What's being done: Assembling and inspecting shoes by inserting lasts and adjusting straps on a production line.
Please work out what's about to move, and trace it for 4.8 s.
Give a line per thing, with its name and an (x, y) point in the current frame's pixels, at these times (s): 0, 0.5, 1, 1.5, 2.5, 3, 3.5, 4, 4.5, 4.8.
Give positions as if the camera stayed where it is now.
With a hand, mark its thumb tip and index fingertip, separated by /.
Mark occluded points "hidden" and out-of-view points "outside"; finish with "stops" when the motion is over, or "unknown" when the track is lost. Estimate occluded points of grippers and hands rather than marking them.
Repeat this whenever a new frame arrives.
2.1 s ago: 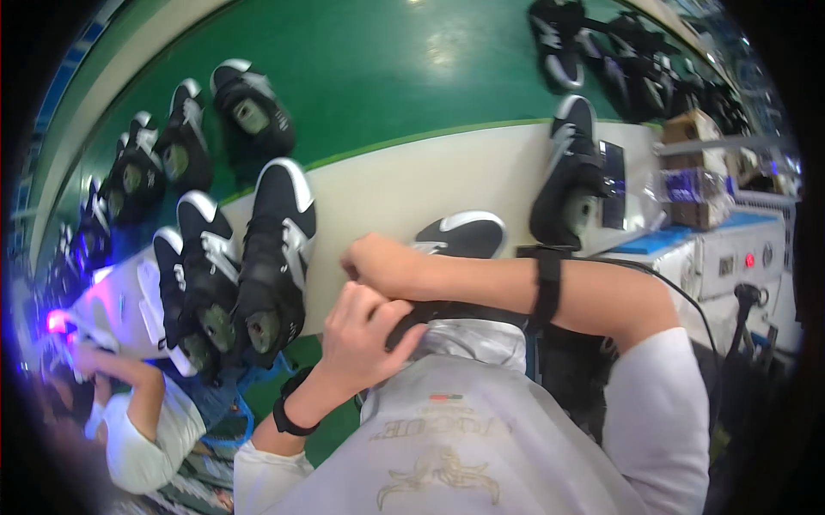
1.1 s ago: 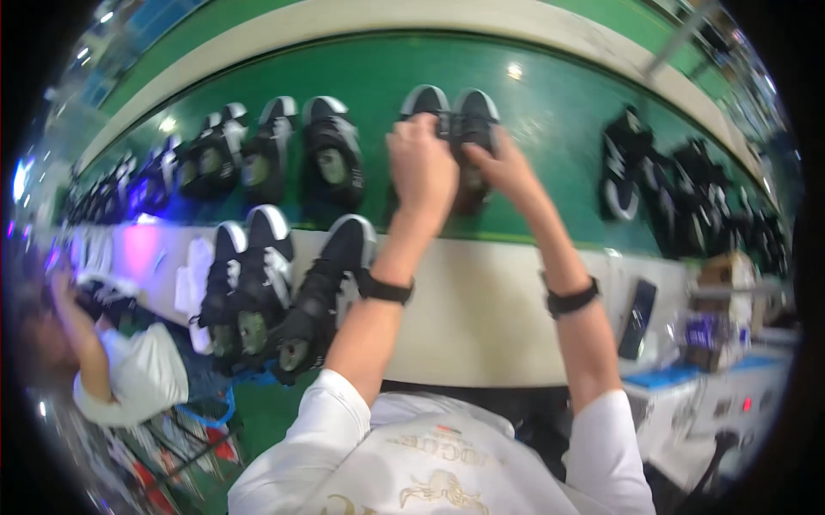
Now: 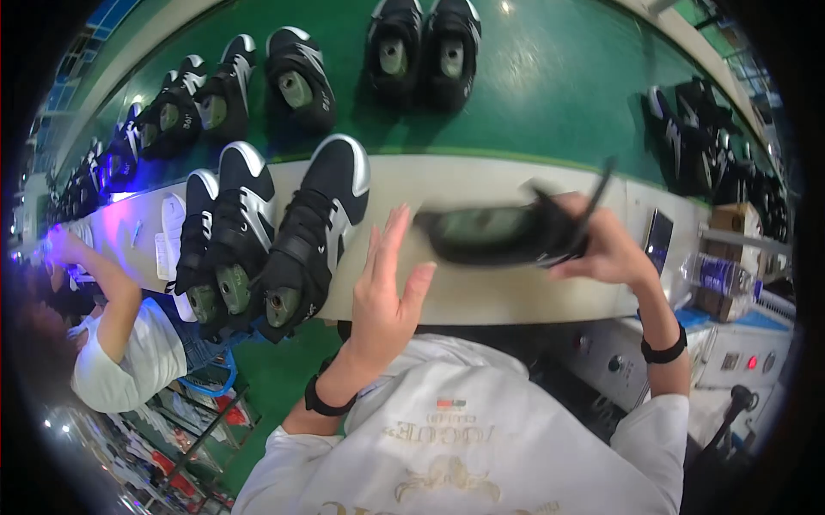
black and silver shoe on a last: (509, 234) (473, 289) (469, 288) (481, 288) (477, 282) (486, 282) (457, 291) (420, 265) (463, 58) (440, 55)
black and silver shoe on a last: (313, 234) (313, 234) (313, 234) (313, 234) (313, 234) (313, 234) (324, 235) (523, 151) (507, 70) (507, 70)
black and silver shoe on a last: hidden hidden hidden hidden hidden hidden (659, 133) (659, 133) (659, 133) (643, 125)
left hand: (433, 265)/(405, 211) (441, 291)/(448, 270) (437, 375)/(451, 360) (441, 332)/(462, 299) (451, 313)/(451, 299) (455, 316)/(452, 305) (435, 346)/(421, 329) (408, 324)/(386, 311) (452, 63)/(441, 56) (430, 213)/(423, 213)
right hand: (556, 266)/(546, 208) (523, 318)/(489, 285) (504, 330)/(477, 275) (490, 327)/(472, 283) (551, 359)/(531, 341) (425, 266)/(439, 262) (290, 307)/(266, 264) (543, 72)/(520, 80) (615, 70)/(626, 51) (658, 153)/(676, 161)

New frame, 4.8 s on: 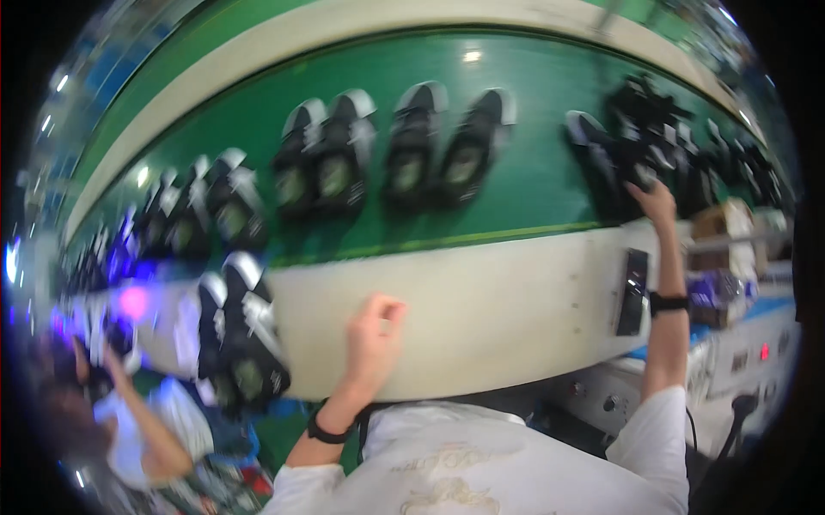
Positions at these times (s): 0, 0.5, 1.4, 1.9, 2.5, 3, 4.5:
black and silver shoe on a last: (608, 161) (598, 204) (425, 361) (442, 345) (428, 351) (423, 355) (377, 337)
left hand: (401, 306)/(397, 306) (444, 381)/(442, 375) (390, 368)/(396, 348) (428, 396)/(410, 328) (386, 400)/(384, 394) (404, 422)/(418, 414) (327, 337)/(326, 329)
right hand: (627, 185)/(648, 186) (627, 214)/(616, 211) (417, 411)/(401, 375) (414, 392)/(407, 392) (419, 389)/(405, 350) (431, 388)/(400, 350) (430, 386)/(418, 359)

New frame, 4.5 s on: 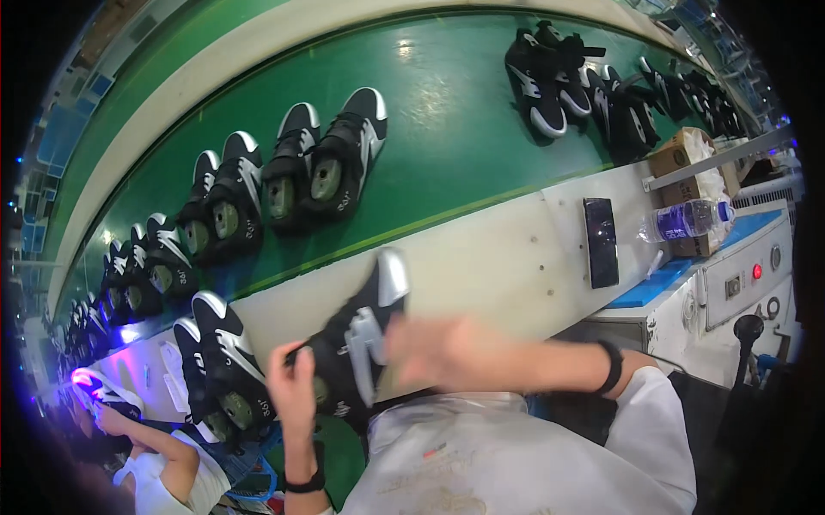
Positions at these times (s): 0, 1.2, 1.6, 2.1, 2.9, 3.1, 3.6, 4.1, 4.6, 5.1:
black and silver shoe on a last: (355, 341) (278, 351) (278, 351) (278, 351) (278, 351) (278, 351) (278, 351) (278, 351) (278, 351) (293, 343)
black and silver shoe on a last: (532, 84) (425, 346) (414, 353) (428, 339) (420, 350) (421, 347) (432, 333) (433, 335) (453, 330) (408, 365)
left hand: (304, 351)/(302, 344) (405, 366)/(401, 327) (390, 345)/(391, 330) (414, 400)/(385, 339) (411, 393)/(401, 333) (398, 367)/(405, 329) (425, 390)/(414, 362) (426, 381)/(417, 367) (436, 383)/(427, 376) (399, 419)/(381, 406)
right hand: (412, 376)/(393, 351) (471, 336)/(428, 326) (457, 359)/(416, 352) (434, 418)/(408, 359) (431, 390)/(400, 338) (446, 382)/(397, 331) (438, 379)/(397, 337) (439, 341)/(444, 329) (374, 338)/(373, 328) (265, 374)/(270, 350)

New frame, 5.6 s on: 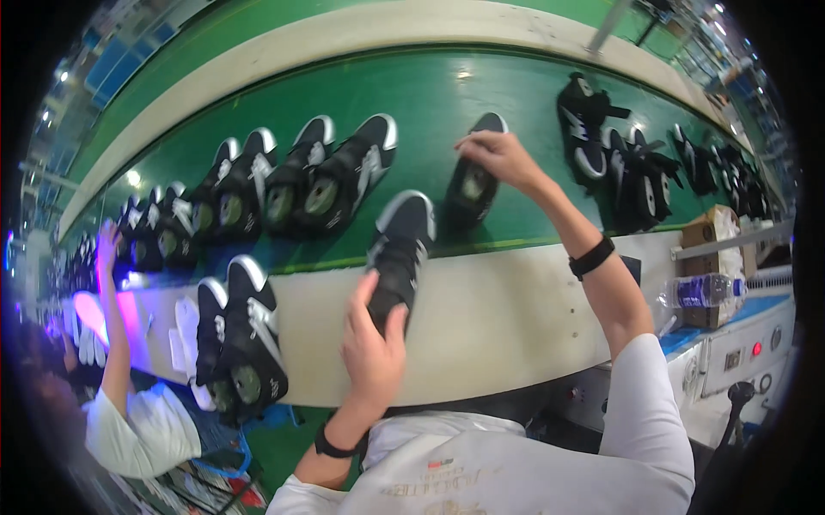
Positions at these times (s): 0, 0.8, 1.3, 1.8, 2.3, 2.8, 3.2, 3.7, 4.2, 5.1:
black and silver shoe on a last: (477, 171) (453, 164) stops
black and silver shoe on a last: (397, 261) (391, 170) stops
black and silver shoe on a last: (585, 125) (571, 138) (466, 350) (438, 366) (449, 355) (430, 361) (441, 361) (447, 368) (411, 388) (418, 325)
black and silver shoe on a last: (253, 335) (253, 335) (253, 335) (253, 335) (253, 335) (253, 335) (253, 335) (253, 335) (253, 335) (522, 305)
left hand: (400, 309)/(372, 279) (409, 349)/(403, 313) (398, 341)/(392, 309) (421, 338)/(416, 332) (436, 390)/(439, 358) (455, 374)/(437, 355) (444, 374)/(423, 368) (456, 394)/(441, 385) (423, 408)/(405, 396) (420, 387)/(404, 350)
right hand: (464, 148)/(461, 150) (566, 121)/(570, 130) (517, 364)/(482, 310) (500, 354)/(449, 350) (468, 329)/(442, 310) (450, 297)/(408, 297) (489, 376)/(489, 362) (427, 345)/(437, 340) (255, 370)/(226, 320) (573, 290)/(551, 287)

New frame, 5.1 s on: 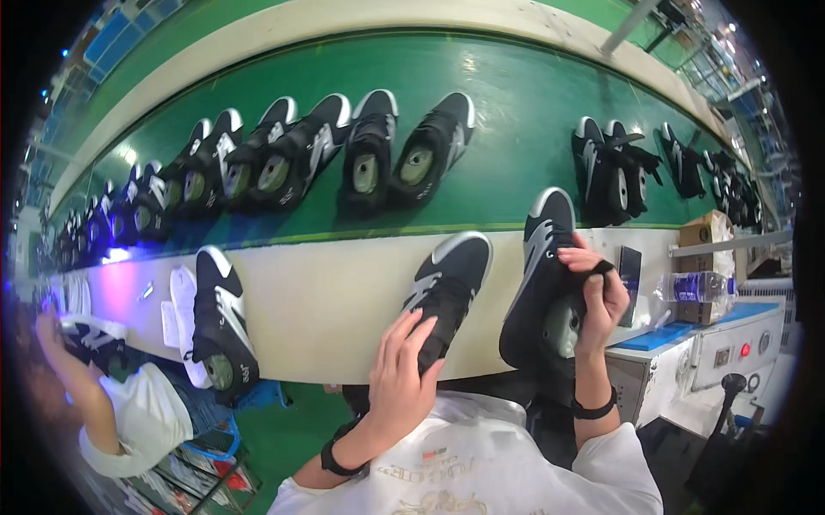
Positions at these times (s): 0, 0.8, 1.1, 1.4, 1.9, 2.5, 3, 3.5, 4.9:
black and silver shoe on a last: (442, 299) (472, 162) stops
black and silver shoe on a last: (544, 283) (520, 157) stops
black and silver shoe on a last: (596, 170) (592, 173) (594, 180) (553, 274) (479, 332) (500, 325) (502, 324) (503, 319) (497, 328)
left hand: (439, 361)/(429, 322) (459, 276)/(461, 235) (445, 374)/(454, 348) (495, 367)/(467, 318) (481, 372)/(463, 317) (445, 368)/(453, 312) (459, 359)/(468, 331) (462, 360)/(468, 322) (429, 353)/(459, 328)
right hand: (593, 270)/(572, 267) (592, 191)/(610, 194) (601, 188)/(607, 194) (565, 307)/(571, 301) (477, 347)/(475, 322) (467, 368)/(461, 346) (491, 298)/(490, 288) (515, 245)/(513, 256) (486, 381)/(492, 335)

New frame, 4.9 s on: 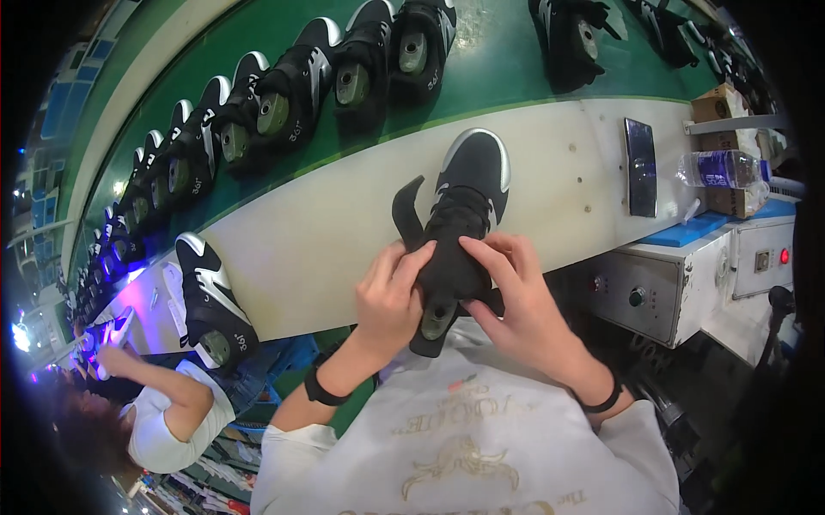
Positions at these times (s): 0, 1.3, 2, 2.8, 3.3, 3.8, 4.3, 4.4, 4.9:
black and silver shoe on a last: (458, 238) (366, 317) (381, 235) (259, 281) stops
black and silver shoe on a last: (570, 41) (570, 41) (570, 41) (546, 83) (433, 248) (437, 235) (430, 252) (424, 257) (409, 257)
left hand: (408, 280)/(431, 244) (458, 272)/(448, 258) (377, 209)/(378, 198) (351, 302)/(332, 262) (415, 265)/(405, 228) (446, 304)/(406, 234) (412, 278)/(414, 230) (400, 257)/(403, 233) (413, 336)/(425, 330)
right hand: (475, 304)/(465, 247) (466, 190)/(447, 171) (426, 283)/(399, 270) (564, 103)/(554, 98) (451, 307)/(440, 227) (432, 293)/(410, 268) (428, 275)/(425, 254) (424, 291)/(424, 260) (464, 279)/(412, 230)

